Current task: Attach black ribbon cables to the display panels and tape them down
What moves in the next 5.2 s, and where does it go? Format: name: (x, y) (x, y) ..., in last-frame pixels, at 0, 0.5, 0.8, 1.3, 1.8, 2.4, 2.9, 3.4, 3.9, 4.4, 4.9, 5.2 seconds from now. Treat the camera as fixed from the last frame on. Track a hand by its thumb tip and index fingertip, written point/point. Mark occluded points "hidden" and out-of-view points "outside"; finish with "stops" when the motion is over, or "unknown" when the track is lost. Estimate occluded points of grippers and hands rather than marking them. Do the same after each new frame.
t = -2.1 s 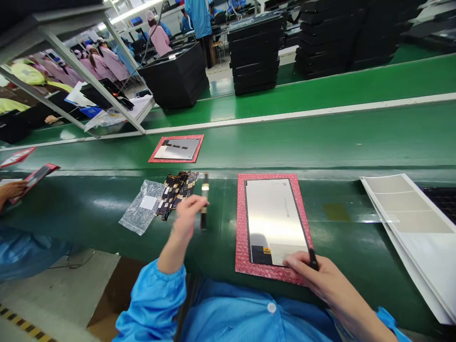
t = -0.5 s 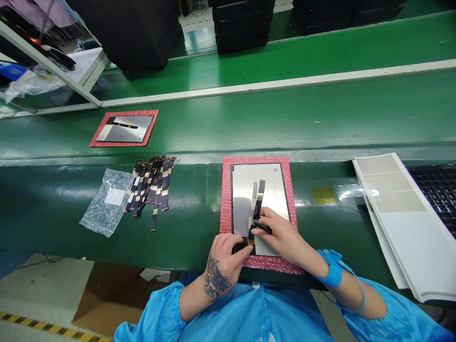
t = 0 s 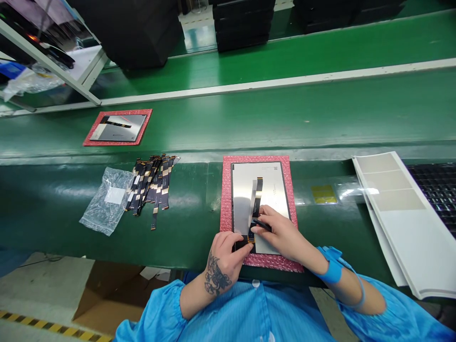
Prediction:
black tweezers: (261, 224) (262, 224) (261, 225) (261, 226) (353, 214) (370, 186) (365, 183) (370, 186) (339, 242) (286, 244) stops
small piece of yellow tape: hidden hidden hidden hidden hidden hidden hidden (328, 189) (290, 236) (251, 240) stops
left hand: (244, 248)/(252, 245) (244, 248)/(252, 245) (244, 248)/(252, 245) (243, 253)/(252, 241) (243, 251)/(255, 238) (272, 227)/(281, 217) (315, 222)/(316, 198) (315, 222)/(317, 198) (247, 226)/(254, 209) (242, 244)/(246, 227) stops
right hand: (253, 225)/(261, 234) (253, 226)/(261, 235) (252, 227)/(260, 235) (253, 226)/(260, 235) (342, 191)/(319, 198) (352, 183)/(345, 180) (347, 181)/(347, 183) (358, 183)/(354, 185) (326, 235)/(333, 233) (274, 239)/(284, 240) stops

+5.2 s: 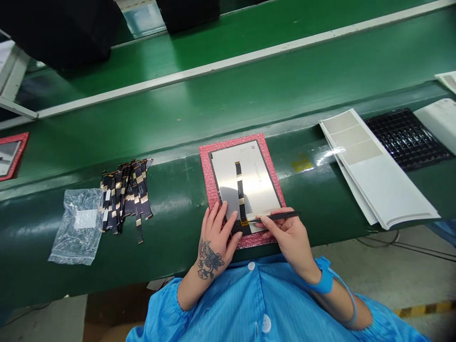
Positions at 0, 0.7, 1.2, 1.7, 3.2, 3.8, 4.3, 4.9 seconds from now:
black tweezers: (275, 217) (278, 217) (278, 217) (286, 219) (290, 223) (289, 223) (290, 223) (319, 212)
left hand: (237, 231)/(237, 213) (235, 232)/(238, 215) (240, 236)/(246, 224) (240, 236)/(245, 222) (253, 253)/(245, 220) (264, 252)/(250, 218) (265, 258)/(254, 221) (203, 239)/(202, 216)
right hand: (261, 216)/(272, 214) (263, 216)/(272, 215) (263, 216)/(271, 215) (272, 217)/(280, 214) (275, 221)/(279, 218) (272, 223)/(278, 217) (273, 223)/(280, 217) (313, 209)/(310, 209)

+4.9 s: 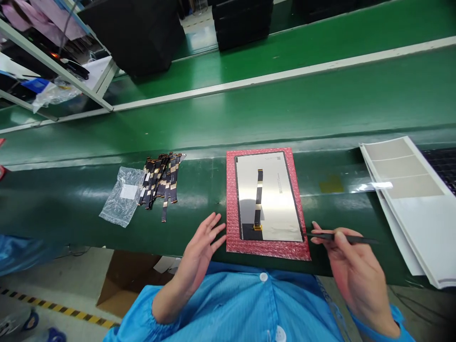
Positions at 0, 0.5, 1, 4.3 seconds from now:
display panel on pink bubble wrap: (266, 199) (258, 199) (246, 190) (130, 109)
black ribbon cable: (259, 199) (251, 197) (239, 187) (128, 102)
black tweezers: (342, 238) (302, 231) (277, 226) (242, 178)
small piece of yellow tape: (257, 228) (247, 228) (227, 212) hidden
left hand: (217, 231)/(219, 212) (241, 223)/(241, 210) (200, 202)/(215, 202) unknown
right hand: (335, 233)/(332, 233) (299, 226)/(294, 227) (275, 220)/(267, 226) (231, 188)/(233, 187)

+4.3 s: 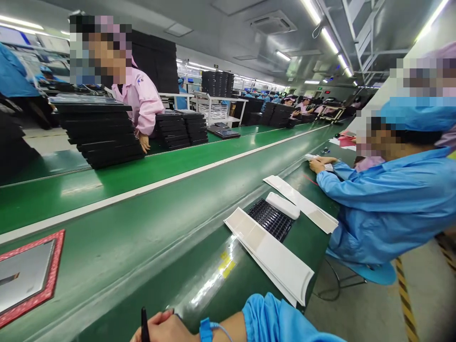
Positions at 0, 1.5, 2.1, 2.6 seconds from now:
black tweezers: (145, 325) (142, 329) (128, 333) (139, 315)
right hand: outside outside (149, 322)/(135, 325) (154, 303)/(146, 296)

